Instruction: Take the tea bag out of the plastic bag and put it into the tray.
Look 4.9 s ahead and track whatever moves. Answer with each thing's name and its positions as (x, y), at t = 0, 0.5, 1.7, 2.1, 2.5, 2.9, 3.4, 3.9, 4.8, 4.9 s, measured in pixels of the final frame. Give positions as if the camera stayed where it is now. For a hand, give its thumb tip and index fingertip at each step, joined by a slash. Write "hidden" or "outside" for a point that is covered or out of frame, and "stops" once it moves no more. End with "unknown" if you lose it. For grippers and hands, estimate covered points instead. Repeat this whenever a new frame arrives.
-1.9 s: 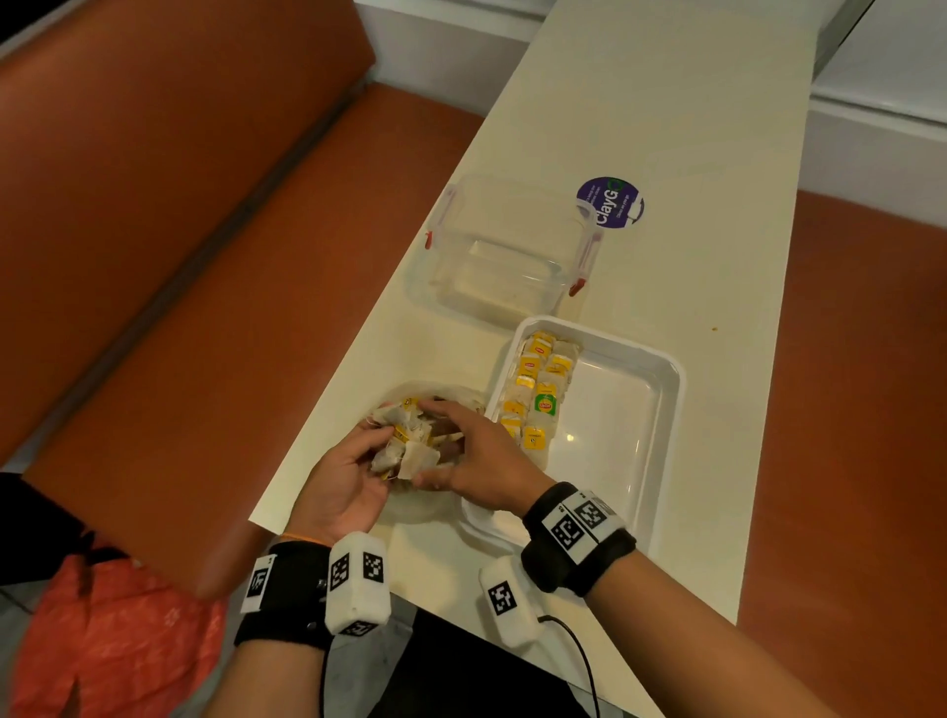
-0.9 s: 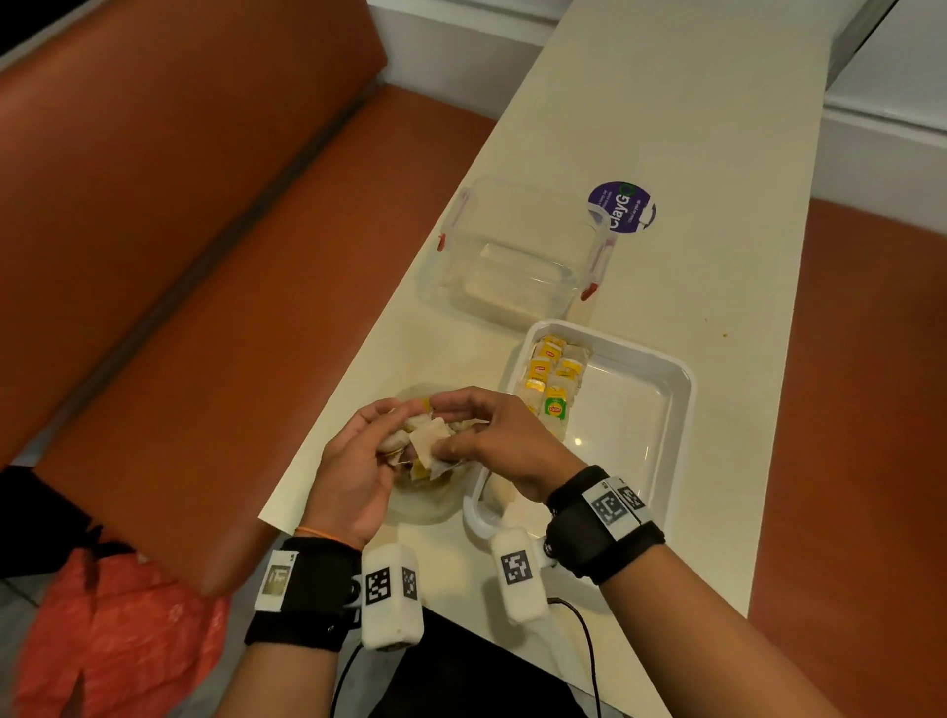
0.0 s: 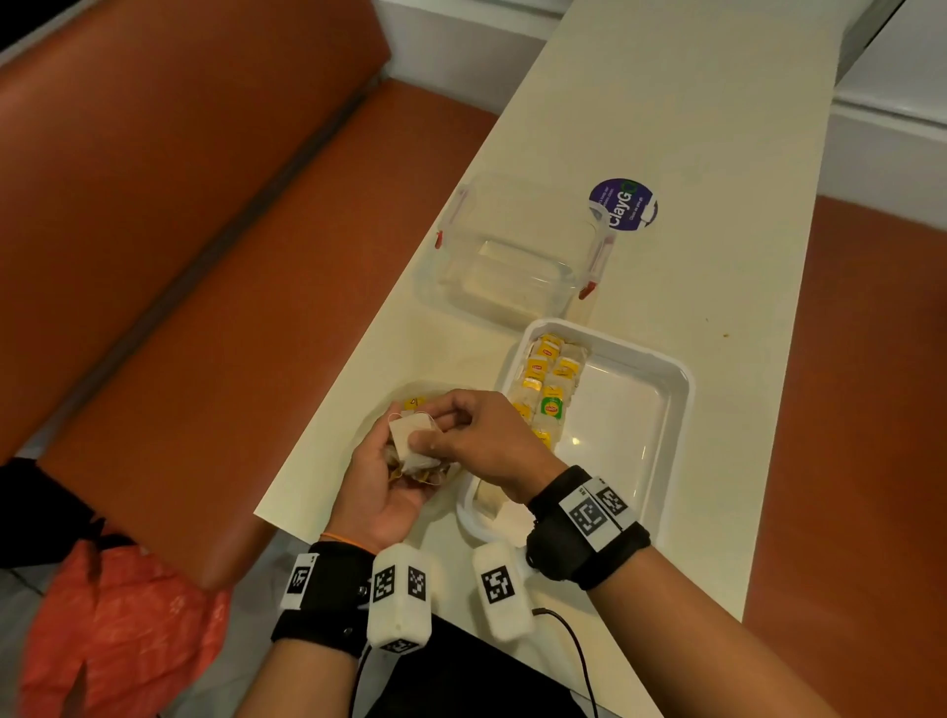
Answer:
bunch of tea bags: (417, 462) (418, 458) (444, 476) (462, 490) (460, 494) (451, 529) (480, 550) (445, 523) (468, 525) (470, 531)
tea bag with yellow tag: (413, 440) (413, 450) (499, 427) (509, 428) (507, 450) (504, 463) (536, 490) (535, 463) hidden hidden
tea bag with yellow tag: hidden hidden hidden hidden hidden hidden hidden (442, 523) (495, 495) (498, 501)
left hand: (399, 406)/(443, 410) (407, 401)/(443, 407) (448, 417)/(460, 436) (481, 421)/(491, 439) (491, 442)/(486, 456) (501, 488)/(496, 483) (510, 494)/(503, 500) (457, 466)/(460, 480) (481, 449)/(496, 468) (484, 458)/(501, 472)
right hand: (413, 442)/(421, 419) (435, 500)/(418, 431) (517, 434)/(514, 426) (529, 439)/(521, 425) (515, 449)/(518, 443) (514, 466)/(518, 465) (539, 500)/(547, 502) (537, 472)/(550, 470) (492, 511)/(512, 483) (502, 511)/(516, 487)

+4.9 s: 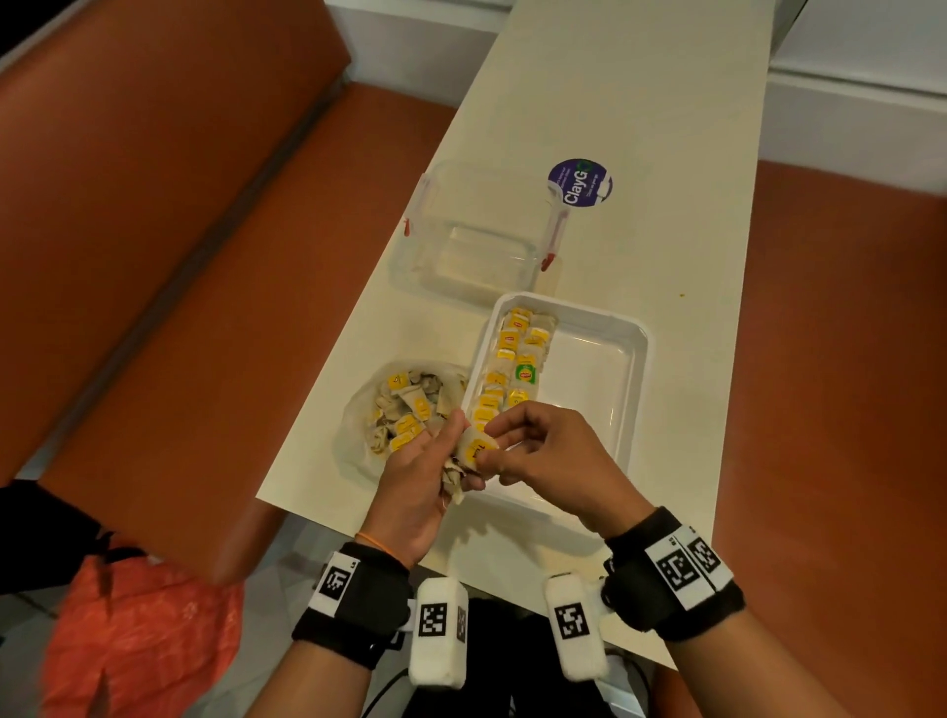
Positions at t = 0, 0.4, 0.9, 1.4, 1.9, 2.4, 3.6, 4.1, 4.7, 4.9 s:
bunch of tea bags: (453, 480) (458, 485) (472, 509) (486, 490) (465, 490) (450, 490) (457, 488) (463, 487) (472, 520) (457, 507)
tea bag with yellow tag: (475, 450) (489, 466) (518, 473) (514, 442) (511, 437) (512, 437) (514, 428) stops
tea bag with yellow tag: hidden hidden hidden hidden hidden hidden (498, 468) (500, 461) (508, 453) (509, 434)
left hand: (459, 414)/(477, 427) (474, 438)/(484, 428) (491, 444)/(505, 454) (500, 447)/(499, 453) (475, 446)/(477, 451) (459, 445)/(461, 452) (490, 450)/(489, 442) (486, 448)/(485, 438) (503, 478)/(502, 480) (472, 464)/(474, 465)
right hand: (478, 457)/(490, 436) (503, 457)/(497, 436) (523, 457)/(503, 438) (514, 459)/(511, 443) (512, 444)/(517, 442) (515, 446)/(526, 441) (508, 472)/(505, 445) (501, 477)/(504, 456) (509, 452)/(507, 445) (518, 429)/(518, 424)

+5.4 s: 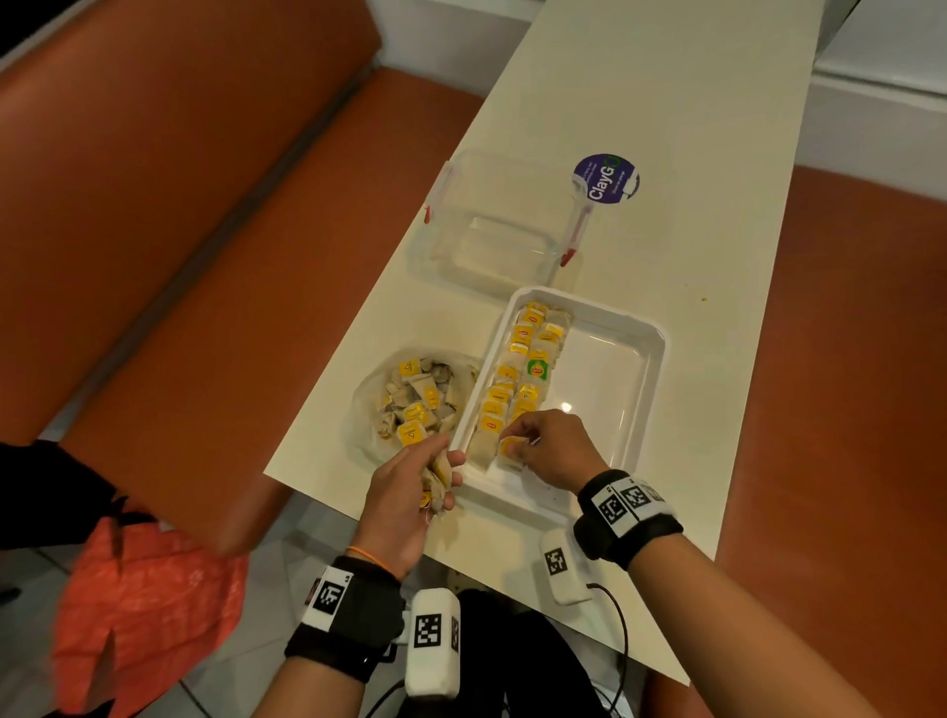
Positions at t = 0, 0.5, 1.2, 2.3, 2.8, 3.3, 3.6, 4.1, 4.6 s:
bunch of tea bags: (435, 483) (434, 481) (467, 499) (474, 490) (453, 484) (434, 479) (434, 484) (445, 474) (483, 490)
tea bag with yellow tag: hidden hidden (482, 472) (492, 476) (514, 457) (510, 453) (506, 457) (505, 455) hidden
left hand: (445, 439)/(455, 446) (446, 438)/(453, 443) (483, 455)/(497, 438) (492, 464)/(504, 451) (504, 459)/(506, 461) (446, 427)/(452, 431) (446, 436)/(453, 440) (438, 416)/(466, 432) (497, 449)/(504, 423)
right hand: (510, 447)/(503, 444) (509, 451)/(516, 439) (487, 467)/(483, 442) (507, 492)/(510, 418) (509, 474)/(520, 463) (511, 465)/(524, 461) (509, 479)/(522, 466) (508, 458)/(523, 437) (491, 460)/(501, 444)

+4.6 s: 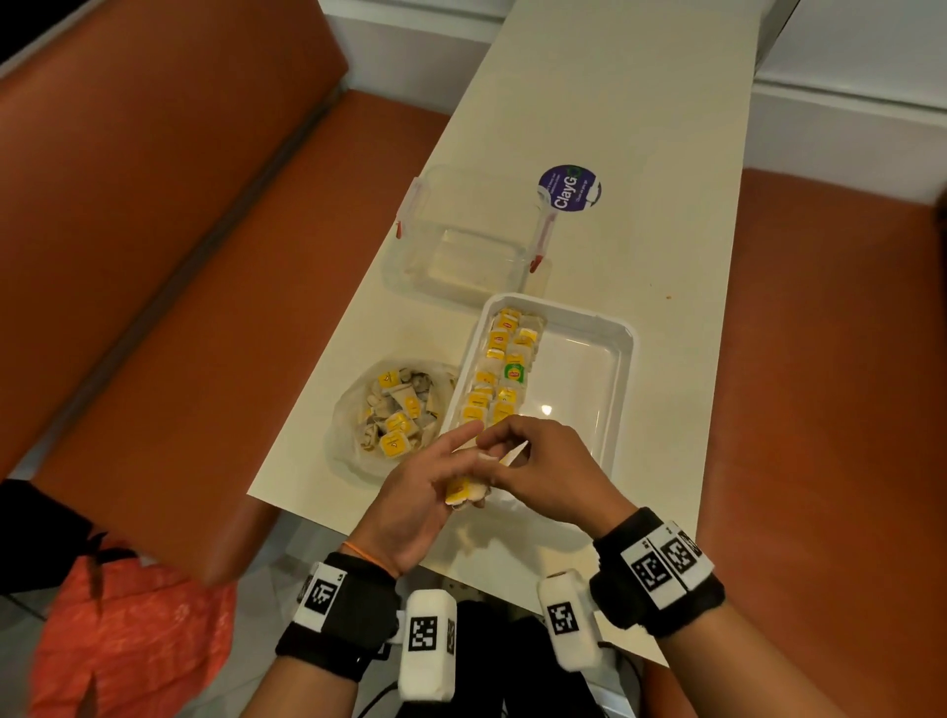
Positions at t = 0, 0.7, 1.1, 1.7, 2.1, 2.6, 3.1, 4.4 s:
tea bag with yellow tag: (465, 490) (515, 435) (532, 442) (529, 464) (530, 442) (520, 448) (512, 445) (532, 451)
left hand: (476, 450)/(482, 426) (491, 457)/(490, 445) (492, 463)/(494, 450) (527, 491)/(503, 456) (508, 461)/(500, 455) (488, 443)/(502, 432) (494, 430)/(484, 408) (518, 458)/(512, 442)
right hand: (471, 462)/(480, 446) (530, 431)/(523, 424) (540, 434)/(541, 429) (525, 478)/(520, 452) (527, 446)/(533, 418) (517, 448)/(519, 417) (513, 452)/(517, 419) (518, 470)/(516, 460)

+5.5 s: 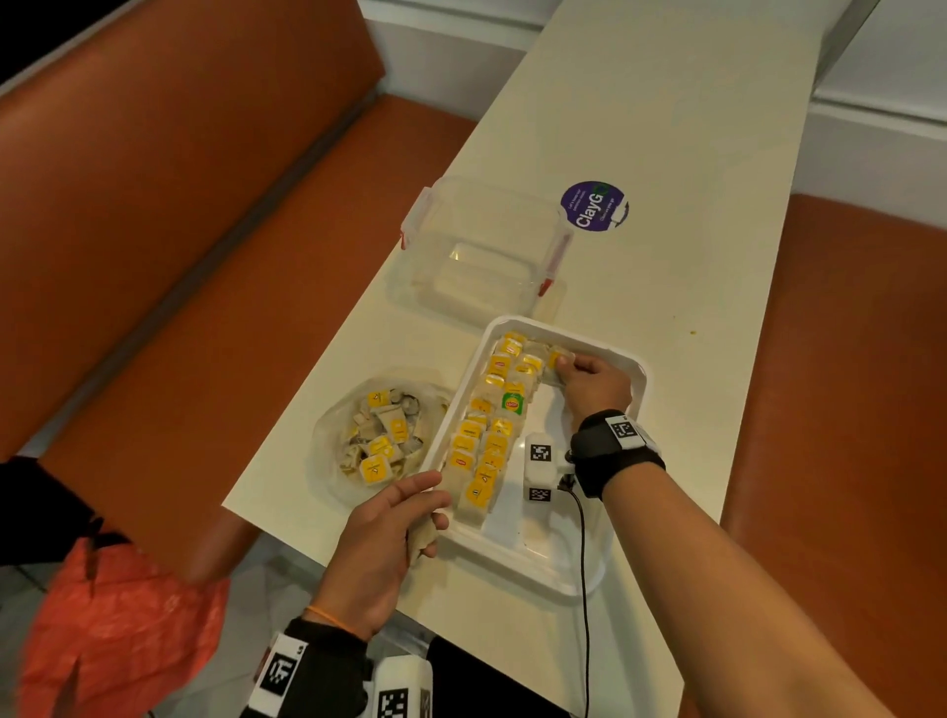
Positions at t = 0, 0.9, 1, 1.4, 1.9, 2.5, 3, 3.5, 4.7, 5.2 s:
tea bag with yellow tag: (422, 534) (431, 527) (436, 515) (470, 511) (498, 470) (490, 464) (502, 451) (554, 375) stops
left hand: (442, 496)/(442, 477) (444, 488)/(446, 472) (435, 478)/(447, 463) (461, 507)/(470, 444) (481, 493)/(482, 463) (485, 472)/(492, 454) (492, 470)/(492, 450) (404, 453)/(404, 440) (402, 468)/(388, 443) (384, 450)/(377, 433)
right hand: (564, 355)/(567, 355) (563, 360)/(589, 358) (557, 362)/(581, 355) (479, 531)/(458, 485) (511, 465)/(506, 468) (514, 461)/(508, 459) (518, 452)/(517, 447) (554, 370)/(560, 370) (485, 433)/(494, 422) (481, 446)/(486, 441)

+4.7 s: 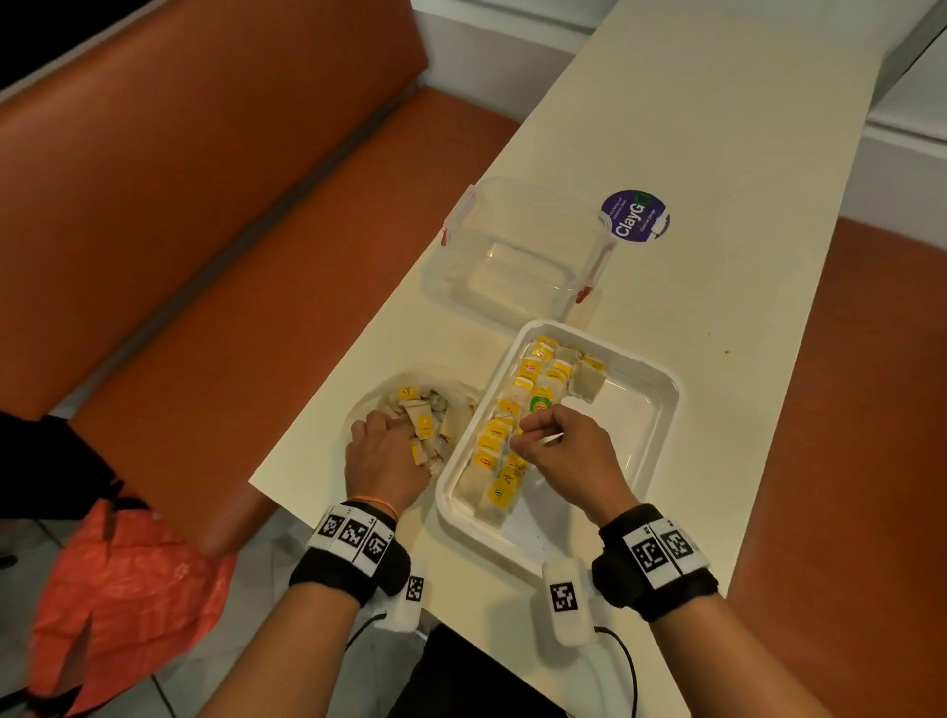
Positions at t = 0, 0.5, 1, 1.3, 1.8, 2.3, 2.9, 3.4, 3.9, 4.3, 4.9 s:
bunch of tea bags: hidden (397, 438) (394, 454) (379, 466) (394, 461) (436, 468) (500, 484) (487, 485) (478, 483) (473, 482) (480, 475)
tea bag with yellow tag: hidden hidden (426, 446) (420, 447) (445, 448) (554, 434) (579, 405) (583, 391) (578, 395) (580, 386) (593, 386)
left hand: (426, 461)/(414, 435) (413, 443)/(407, 425) (383, 455)/(399, 429) (372, 467)/(405, 409) (399, 431)/(409, 413) (460, 428)/(452, 431) (525, 449)/(527, 450) (514, 450)/(512, 446) (504, 454)/(503, 452) (499, 452)/(500, 451) (513, 448)/(516, 433)
right hand: (515, 435)/(524, 425) (511, 448)/(516, 443) (422, 460)/(432, 408) (411, 463)/(415, 422) (440, 465)/(438, 428) (548, 454)/(538, 419) (580, 409)/(588, 405) (587, 391)/(590, 391) (587, 390)/(589, 393) (588, 384)/(595, 382) (525, 452)/(531, 429)

